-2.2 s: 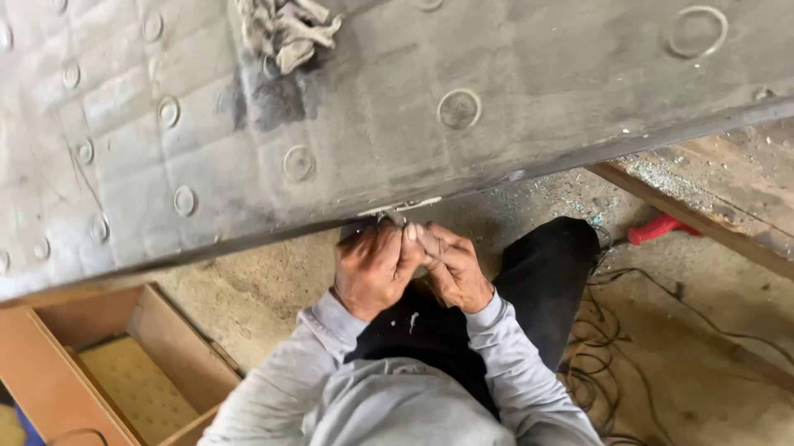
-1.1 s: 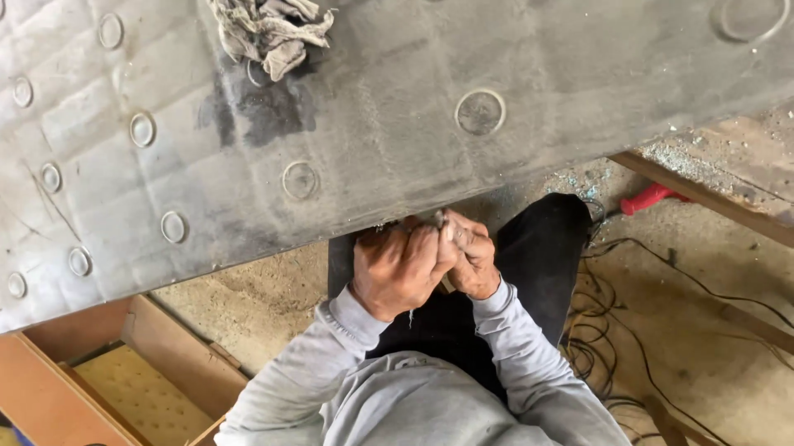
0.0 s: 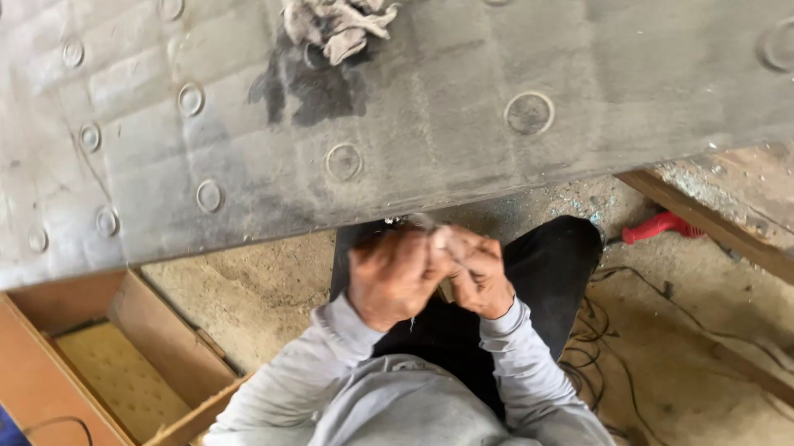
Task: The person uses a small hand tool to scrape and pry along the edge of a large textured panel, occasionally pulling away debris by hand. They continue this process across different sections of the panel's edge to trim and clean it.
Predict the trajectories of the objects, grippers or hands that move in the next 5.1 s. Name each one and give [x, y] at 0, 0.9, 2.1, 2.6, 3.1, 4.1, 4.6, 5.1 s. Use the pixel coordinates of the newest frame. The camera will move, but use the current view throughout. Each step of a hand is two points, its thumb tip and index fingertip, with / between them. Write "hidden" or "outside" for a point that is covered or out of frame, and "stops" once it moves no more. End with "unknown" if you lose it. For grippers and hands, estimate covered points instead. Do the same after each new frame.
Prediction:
small metal knife: [434, 230] [461, 222] [509, 234] [502, 221] [514, 229] [519, 248] [527, 246] [505, 241]
left hand: [455, 244]/[438, 244] [471, 238]/[452, 245] [486, 238]/[498, 240] [476, 221]/[498, 235] [498, 245]/[505, 247] [509, 254]/[498, 230] [500, 257]/[494, 237] [481, 244]/[494, 243]
right hand: [443, 259]/[436, 235] [474, 246]/[467, 219] [589, 257]/[512, 231] [559, 251]/[497, 219] [567, 240]/[508, 222] [573, 276]/[516, 249] [575, 258]/[518, 246] [544, 262]/[494, 237]

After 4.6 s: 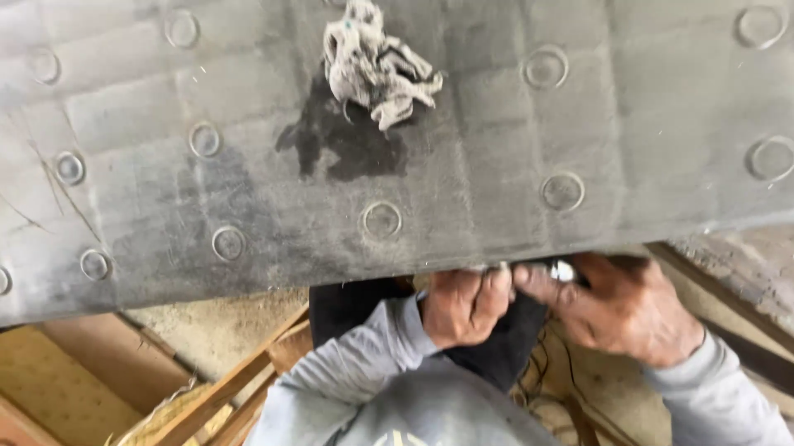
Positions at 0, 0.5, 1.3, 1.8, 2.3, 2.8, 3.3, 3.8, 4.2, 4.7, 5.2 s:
small metal knife: [519, 268] [490, 256] [488, 260] [488, 247] [472, 258] [487, 280] [468, 268] [449, 256] [433, 246] [459, 244] [446, 233]
left hand: [491, 275]/[489, 258] [470, 259]/[479, 258] [468, 258]/[484, 271] [469, 255]/[477, 274] [466, 274]/[461, 263] [510, 306]/[493, 296] [541, 326]/[546, 301] [525, 323]/[516, 298] [498, 294]/[493, 285] [514, 304]/[508, 285] [528, 297]/[527, 277]
right hand: [557, 278]/[516, 270] [521, 275]/[482, 253] [538, 283]/[494, 264] [527, 281]/[486, 252] [498, 281]/[480, 264] [470, 292]/[488, 272] [452, 290]/[459, 269] [425, 263]/[426, 240] [427, 273]/[425, 250] [448, 218]/[451, 210] [418, 261]/[409, 252]

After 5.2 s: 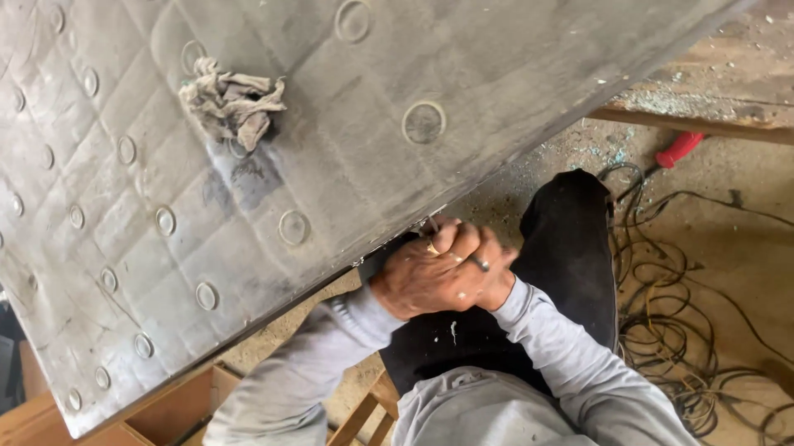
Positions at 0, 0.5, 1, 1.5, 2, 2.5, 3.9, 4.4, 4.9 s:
crumpled gray rag: [233, 103] [233, 103] [233, 103] [233, 103] [233, 103] [233, 103] [233, 103] [233, 103] [375, 261]
small metal knife: [433, 227] [398, 253] [396, 252] [394, 251] [405, 249] [464, 205] hidden [444, 249] [511, 288]
left hand: [504, 262]/[494, 241] [484, 281]/[476, 264] [468, 286]/[465, 270] [442, 288]/[458, 270] [465, 278]/[456, 263] [517, 246]/[519, 230] [485, 255]/[479, 241] [481, 309]/[480, 292] [235, 155]/[233, 139]
right hand: [439, 261]/[429, 255] [421, 272]/[408, 257] [408, 277]/[395, 269] [412, 282]/[400, 256] [440, 268]/[433, 245] [478, 257]/[470, 237] [443, 257]/[442, 241] [453, 272]/[446, 254] [521, 308]/[506, 288]

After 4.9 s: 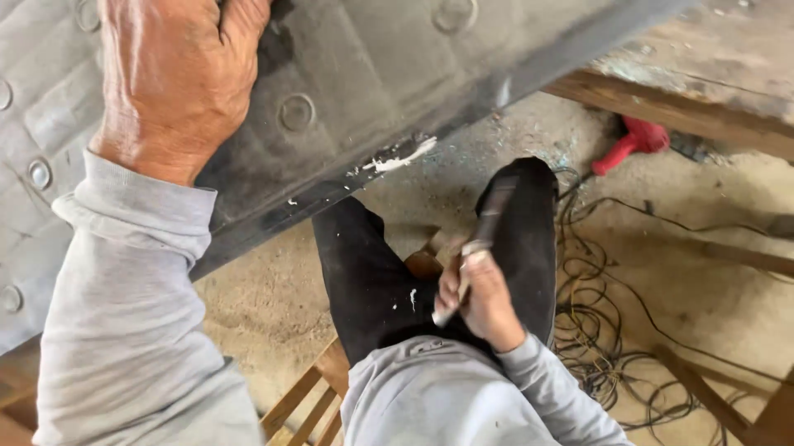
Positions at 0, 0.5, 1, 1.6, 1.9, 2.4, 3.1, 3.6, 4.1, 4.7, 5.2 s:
crumpled gray rag: [378, 161] [512, 339] [564, 238] [502, 225] [501, 230] [500, 228] [521, 311] [406, 196] outside stops
small metal knife: [481, 242] [557, 287] [583, 230] [572, 153] [575, 152] [618, 203] [622, 290] [586, 253] [477, 307] [446, 218] [424, 143]
left hand: [260, 4]/outside [478, 396]/[505, 371] [528, 326]/[544, 295] [516, 230]/[501, 196] [510, 215]/[513, 208] [534, 279]/[499, 201] [535, 351]/[554, 300] [369, 261]/[368, 237] [351, 244]/[314, 235] [437, 222]/[428, 226] [418, 148]/[425, 159]
right hand: [490, 258]/[476, 243] [540, 297]/[507, 278] [580, 244]/[541, 228] [579, 160]/[521, 168] [576, 165]/[522, 172] [601, 213]/[581, 203] [588, 289]/[593, 280] [599, 258]/[567, 238] [490, 319]/[455, 299] [469, 245]/[452, 217] [472, 168]/[429, 137]

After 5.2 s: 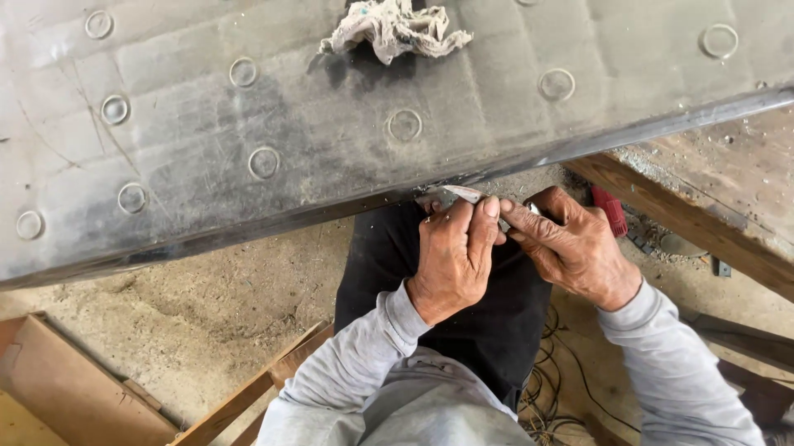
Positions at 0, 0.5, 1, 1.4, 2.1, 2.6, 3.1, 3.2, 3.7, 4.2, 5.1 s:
small metal knife: [494, 204] [499, 190] [488, 195] [509, 204] [495, 193] [499, 203] [491, 209] [495, 211] [491, 207] [498, 219] [486, 222]
left hand: [498, 210]/[493, 218] [493, 198]/[502, 207] [493, 205]/[499, 202] [500, 211]/[491, 194] [489, 200]/[497, 216] [486, 217]/[494, 219] [478, 216]/[481, 209] [478, 220]/[488, 231] [485, 214]/[495, 219] [497, 222]/[488, 240] [481, 227]/[484, 232]
right hand: [518, 233]/[504, 202] [531, 216]/[502, 194] [536, 216]/[501, 197] [546, 216]/[510, 196] [542, 223]/[500, 198] [533, 224]/[500, 201] [536, 224]/[494, 202] [530, 223]/[495, 202] [544, 226]/[498, 204] [529, 244]/[504, 222] [522, 242]/[490, 222]

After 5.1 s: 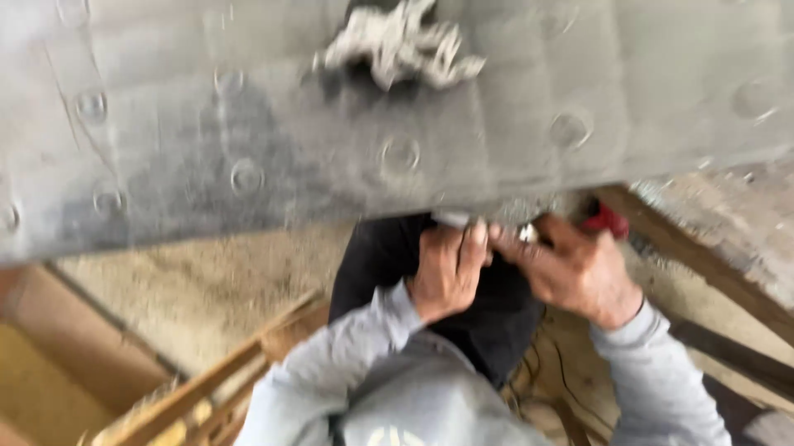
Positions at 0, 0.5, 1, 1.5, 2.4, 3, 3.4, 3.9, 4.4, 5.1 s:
small metal knife: [486, 225] [479, 215] [486, 220] [481, 223] [483, 210] [487, 224] [490, 209] [475, 228] [481, 209] [487, 216]
left hand: [480, 232]/[483, 234] [468, 230]/[476, 231] [468, 227]/[481, 236] [464, 221]/[481, 240] [475, 220]/[482, 239] [473, 219]/[486, 231] [477, 221]/[483, 236] [470, 223]/[474, 240] [469, 230]/[471, 235] [477, 239]/[483, 231]

